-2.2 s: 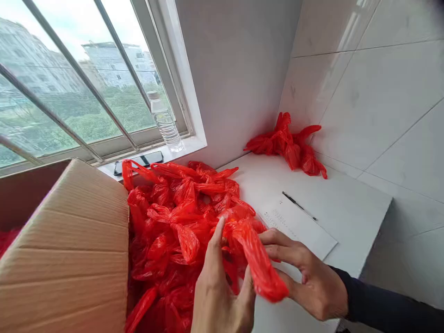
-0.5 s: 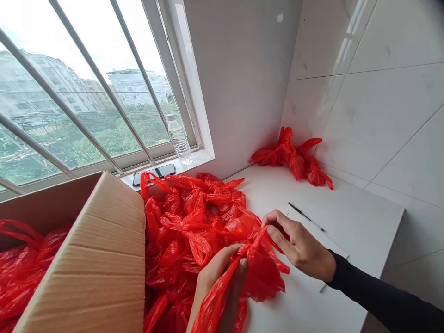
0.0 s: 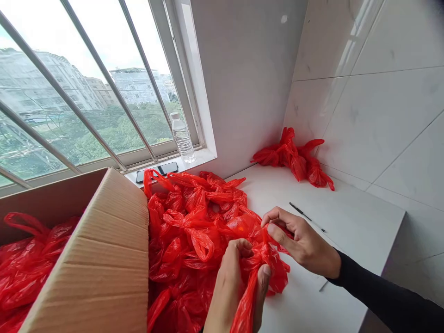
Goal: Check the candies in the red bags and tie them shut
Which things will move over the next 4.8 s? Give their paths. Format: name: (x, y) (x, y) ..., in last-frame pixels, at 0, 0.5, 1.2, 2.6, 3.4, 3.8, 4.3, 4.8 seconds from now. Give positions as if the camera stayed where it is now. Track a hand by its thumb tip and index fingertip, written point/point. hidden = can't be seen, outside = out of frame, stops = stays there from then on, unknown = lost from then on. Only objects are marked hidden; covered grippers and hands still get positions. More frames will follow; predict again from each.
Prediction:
red plastic candy bag: (265, 264) (262, 265) (263, 263) (260, 262) (287, 328) outside (292, 328) (285, 326)
left hand: (261, 261)/(249, 247) (248, 259)/(249, 256) (257, 258)/(252, 239) (242, 247)/(244, 242) (262, 330)/(263, 322) outside/(282, 310) outside/(247, 330) outside
right hand: (268, 225)/(265, 230) (270, 238)/(264, 239) (256, 233)/(252, 233) (259, 242)/(249, 224) (303, 296)/(307, 300) (308, 304)/(314, 310) (325, 293)/(325, 292) (315, 269)/(317, 279)

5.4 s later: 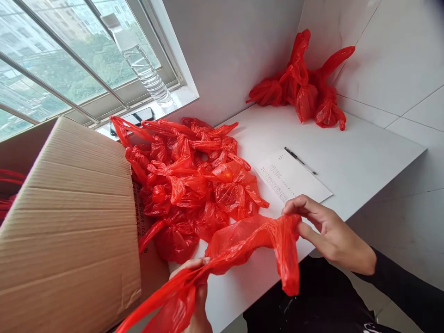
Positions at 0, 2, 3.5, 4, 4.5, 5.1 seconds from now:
red plastic candy bag: (243, 242) (243, 250) (226, 255) (225, 257) (228, 254) (239, 269)
left hand: (201, 268)/(197, 265) (213, 268)/(215, 263) (192, 272)/(188, 254) (195, 278)/(190, 267) unknown
right hand: (294, 221)/(286, 215) (258, 234)/(257, 233) (260, 237)/(252, 232) (261, 241)/(260, 242) (253, 229)/(247, 214) (284, 218)/(279, 229)

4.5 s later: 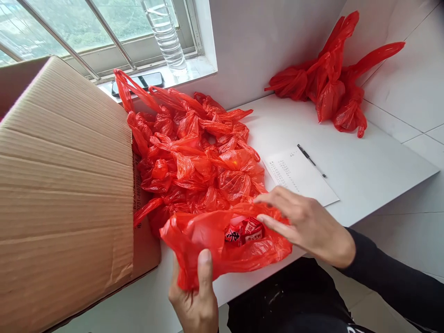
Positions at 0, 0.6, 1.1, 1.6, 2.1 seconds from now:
red plastic candy bag: (229, 240) (255, 258) (257, 261) (244, 259) (256, 262)
right hand: (259, 219)/(253, 203) (319, 209)/(309, 221) (253, 288)/(238, 265) (250, 230)/(233, 219) (238, 232)/(235, 236)

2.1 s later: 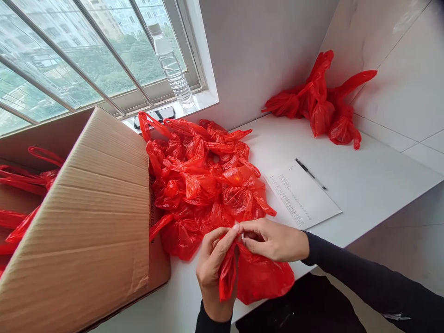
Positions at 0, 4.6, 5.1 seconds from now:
red plastic candy bag: (258, 273) (275, 145) (275, 145)
red plastic candy bag: (169, 192) (173, 201) (238, 141)
left hand: (233, 247)/(237, 228) (176, 187)/(164, 186) (233, 138)/(229, 142)

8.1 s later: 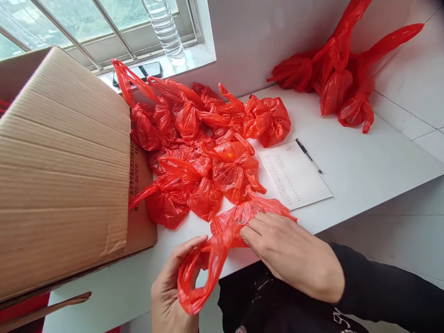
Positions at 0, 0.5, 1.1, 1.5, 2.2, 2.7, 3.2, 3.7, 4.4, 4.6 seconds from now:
red plastic candy bag: (239, 227) (222, 230) (225, 232) (230, 230) (221, 235) (219, 233) (219, 239) (227, 237) (234, 236) (231, 238)
left hand: (206, 256)/(201, 244) (216, 238)/(216, 239) (204, 242)/(207, 241) (210, 226)/(203, 214) (197, 219)/(202, 218) (183, 218)/(186, 208) (174, 225)/(189, 214) (186, 226)/(198, 210) (194, 224)/(203, 209) (192, 223)/(201, 209)
right hand: (255, 241)/(253, 252) (244, 228)/(234, 232) (258, 220)/(249, 231) (265, 232)/(249, 230) (238, 225)/(237, 225) (240, 228)/(232, 219) (249, 233)/(235, 219) (257, 221)/(251, 220) (262, 235)/(257, 236) (258, 223)/(249, 218)

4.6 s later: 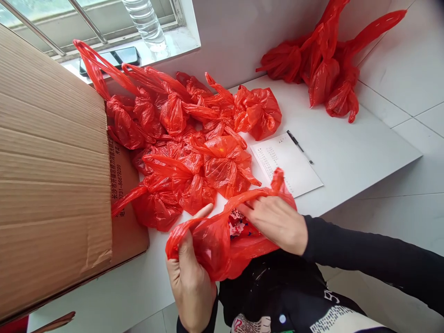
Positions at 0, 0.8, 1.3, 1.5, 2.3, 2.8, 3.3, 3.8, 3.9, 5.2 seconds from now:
red plastic candy bag: (229, 236) (246, 239) (252, 260) (247, 274) (251, 268) (234, 248) (236, 234) (234, 226) (235, 223) (230, 236)
left hand: (185, 225)/(195, 209) (208, 251)/(195, 229) (159, 258)/(179, 277) (166, 284)/(184, 252) (252, 254)/(257, 263) (239, 248)/(238, 229) (218, 227)/(223, 202) (226, 247)/(226, 221) (237, 236)/(238, 213) (195, 256)/(185, 241)
right hand: (255, 218)/(245, 214) (280, 200)/(272, 176) (296, 228)/(300, 230) unknown

